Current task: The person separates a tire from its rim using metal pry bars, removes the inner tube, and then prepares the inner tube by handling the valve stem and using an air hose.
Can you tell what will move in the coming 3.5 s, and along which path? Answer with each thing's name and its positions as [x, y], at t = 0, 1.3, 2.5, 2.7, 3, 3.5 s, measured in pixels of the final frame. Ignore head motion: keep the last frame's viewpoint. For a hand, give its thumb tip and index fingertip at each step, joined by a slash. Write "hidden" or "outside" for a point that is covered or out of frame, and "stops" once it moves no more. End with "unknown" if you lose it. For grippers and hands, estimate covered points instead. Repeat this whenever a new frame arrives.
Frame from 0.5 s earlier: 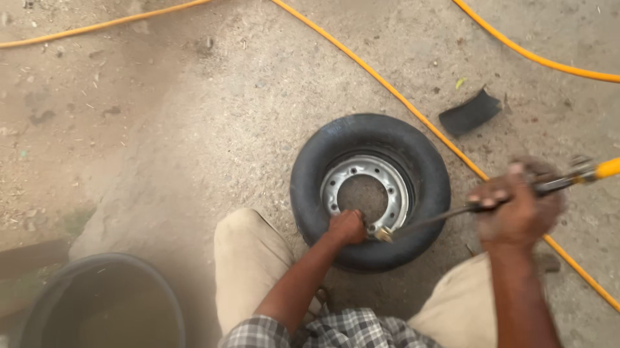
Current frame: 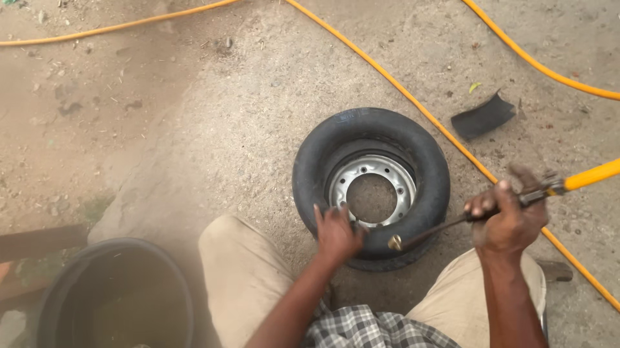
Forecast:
air inflator wand with orange hose: [513, 201] [391, 155] [409, 165] stops
black rubber inner tube: [371, 126] [349, 124] [346, 119] stops
left hand: [364, 229]/[345, 202] [340, 214]/[320, 184] [344, 210]/[345, 196] stops
right hand: [495, 186]/[504, 169] [383, 135]/[378, 132] [399, 145]/[394, 143] stops

